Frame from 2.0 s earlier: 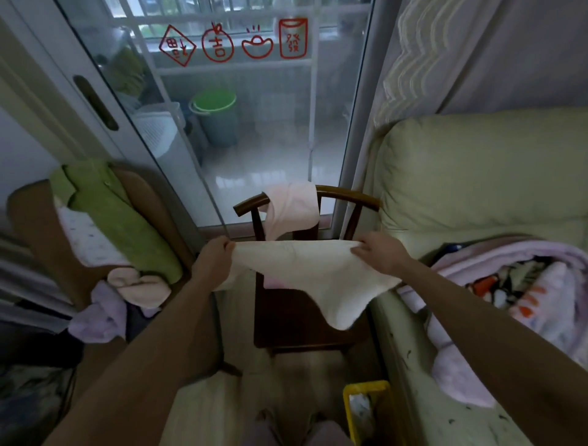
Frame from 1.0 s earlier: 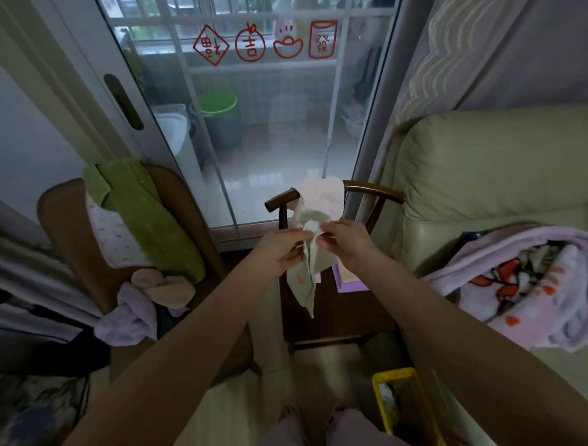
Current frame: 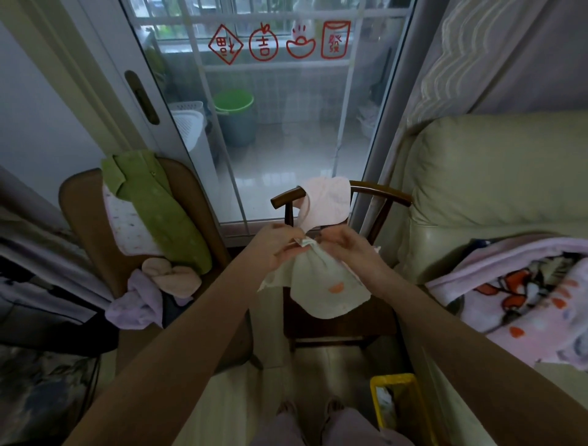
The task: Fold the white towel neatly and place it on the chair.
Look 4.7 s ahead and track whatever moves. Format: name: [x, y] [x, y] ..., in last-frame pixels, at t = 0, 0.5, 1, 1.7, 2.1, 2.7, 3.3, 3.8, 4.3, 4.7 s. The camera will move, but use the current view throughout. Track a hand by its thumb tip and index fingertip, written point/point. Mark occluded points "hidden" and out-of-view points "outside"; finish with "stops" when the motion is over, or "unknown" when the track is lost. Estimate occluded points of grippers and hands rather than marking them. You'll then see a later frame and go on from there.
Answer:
white towel with orange print: [323, 280] [331, 288] [315, 280] [309, 259] [319, 278] [327, 285] [326, 298] [323, 289] [325, 322] [323, 304]
left hand: [307, 239]/[306, 233] [307, 256]/[309, 249] [281, 233]/[285, 232] [267, 230]/[266, 228] [271, 245]/[274, 248] [282, 277]/[285, 279] [288, 289]/[291, 286] [293, 298]/[294, 294] [299, 334]/[298, 334] [293, 302]/[299, 297]
right hand: [320, 245]/[320, 237] [319, 258]/[316, 261] [318, 255]/[321, 255] [352, 242]/[356, 243] [376, 247]/[368, 248] [375, 272]/[366, 272] [358, 295]/[353, 294] [357, 298]/[353, 294] [359, 334]/[356, 333] [347, 300]/[343, 303]

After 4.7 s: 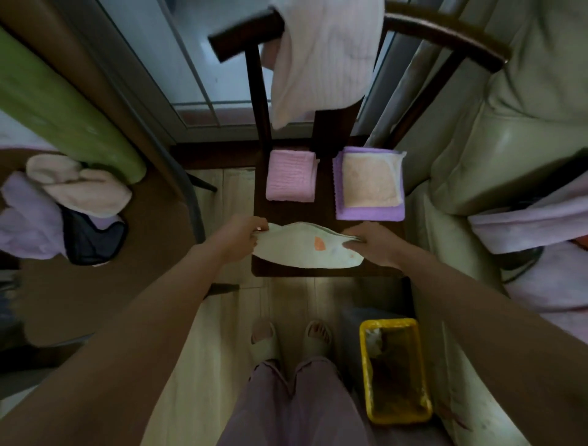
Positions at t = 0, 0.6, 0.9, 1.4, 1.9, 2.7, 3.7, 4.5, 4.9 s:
white towel with orange print: [307, 246] [302, 188] [303, 215] [299, 243] [303, 234] [301, 237] [300, 240] [287, 241] [278, 238]
left hand: [258, 240]/[269, 232] [259, 198]/[260, 200] [271, 237]/[271, 238] [261, 272]/[259, 273] [271, 220]/[271, 220] [269, 220]/[261, 207] [289, 239]/[287, 215] [253, 223]/[251, 228] [242, 219]/[246, 220]
right hand: [345, 242]/[338, 244] [367, 204]/[346, 190] [353, 242]/[344, 237] [343, 282]/[336, 276] [342, 228]/[338, 223] [343, 231]/[349, 229] [309, 245]/[315, 224] [291, 242]/[297, 222] [283, 244]/[291, 221]

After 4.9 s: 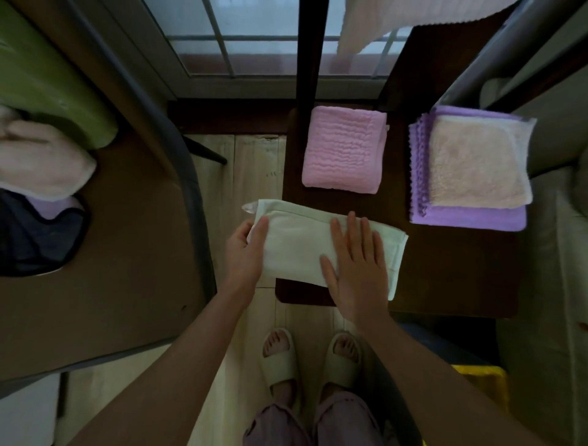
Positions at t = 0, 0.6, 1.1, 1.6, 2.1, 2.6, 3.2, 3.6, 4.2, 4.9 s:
white towel with orange print: [320, 248] [380, 253] [377, 254] [381, 266] [369, 265] [366, 263] [373, 259] [376, 259] [381, 266] [355, 259]
left hand: [265, 216]/[271, 217] [396, 264]/[387, 239] [363, 218]/[364, 201] [371, 233]/[364, 230] [364, 231]/[359, 231] [349, 313]/[352, 273] [344, 282]/[363, 245] [368, 263]/[363, 219] [365, 250]/[343, 212] [331, 237]/[311, 230]
right hand: [326, 254]/[340, 220] [426, 238]/[405, 235] [396, 243]/[399, 249] [417, 251]/[434, 232] [385, 255]/[385, 224] [376, 268]/[381, 231] [384, 275]/[389, 239] [383, 264]/[397, 228] [423, 268]/[447, 244] [376, 254]/[383, 253]

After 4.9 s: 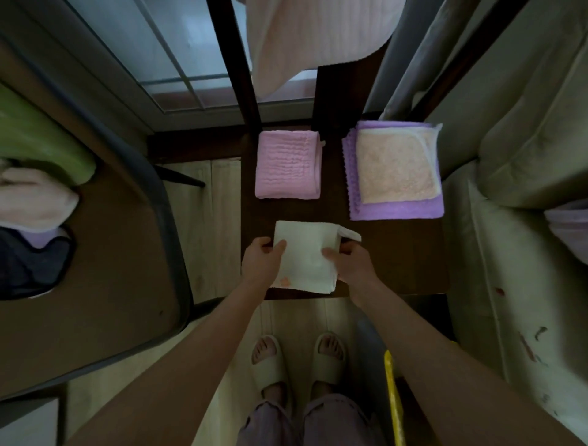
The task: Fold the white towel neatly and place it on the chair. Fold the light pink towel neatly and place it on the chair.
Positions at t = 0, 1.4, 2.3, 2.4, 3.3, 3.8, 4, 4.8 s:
white towel with orange print: [306, 256] [288, 161] [285, 149] stops
light pink towel: [317, 35] [317, 35] outside outside outside [371, 310] [399, 285] [338, 8]
left hand: [282, 238]/[268, 235] [269, 150]/[266, 146] outside [281, 10]/[282, 16] [146, 92]/[186, 139] unknown
right hand: [322, 249]/[329, 248] [304, 154]/[316, 156] outside outside unknown

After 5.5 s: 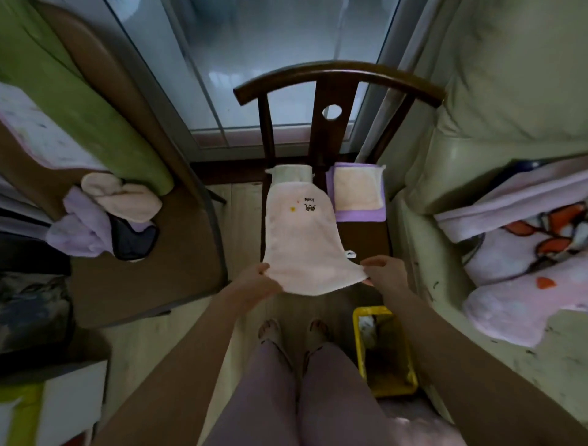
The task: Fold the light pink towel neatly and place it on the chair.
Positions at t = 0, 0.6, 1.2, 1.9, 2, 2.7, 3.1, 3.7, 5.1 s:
light pink towel: [305, 241] [302, 219] [300, 217] [300, 222] [301, 226] [304, 211] [293, 229] [294, 245] [291, 237]
left hand: [279, 291]/[272, 272] [272, 201]/[269, 214] [276, 182]/[275, 188] [280, 206]/[280, 202] [278, 215]/[277, 212] [277, 205]/[276, 200] [272, 252]/[271, 251] [275, 251]/[274, 249] [278, 235]/[277, 224]
right hand: [366, 273]/[360, 266] [338, 205]/[338, 213] [317, 190]/[321, 186] [323, 203]/[319, 194] [326, 206]/[323, 204] [338, 204]/[339, 200] [324, 257]/[319, 251] [317, 250]/[318, 247] [302, 228]/[305, 216]

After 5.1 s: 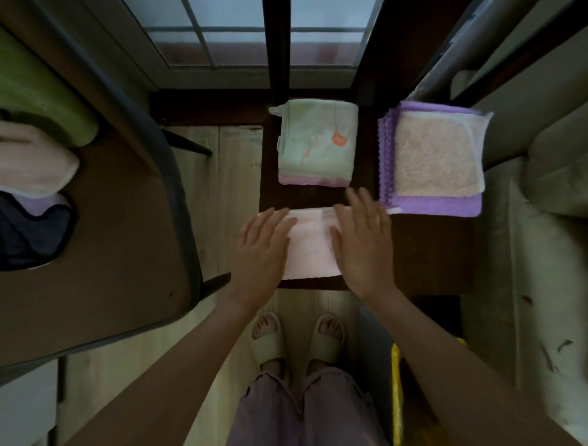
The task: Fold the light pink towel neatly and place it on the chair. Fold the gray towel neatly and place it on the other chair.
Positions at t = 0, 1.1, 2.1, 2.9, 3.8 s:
light pink towel: [312, 243] [349, 254] [316, 248] [316, 248] hidden
lilac-gray towel with dark side: [29, 230] [29, 230] [29, 230] [29, 230] outside
left hand: [291, 241]/[289, 217] [325, 251]/[323, 214] [198, 288]/[191, 316] outside outside
right hand: [333, 226]/[339, 203] [372, 267]/[386, 234] [305, 263]/[309, 260] outside unknown

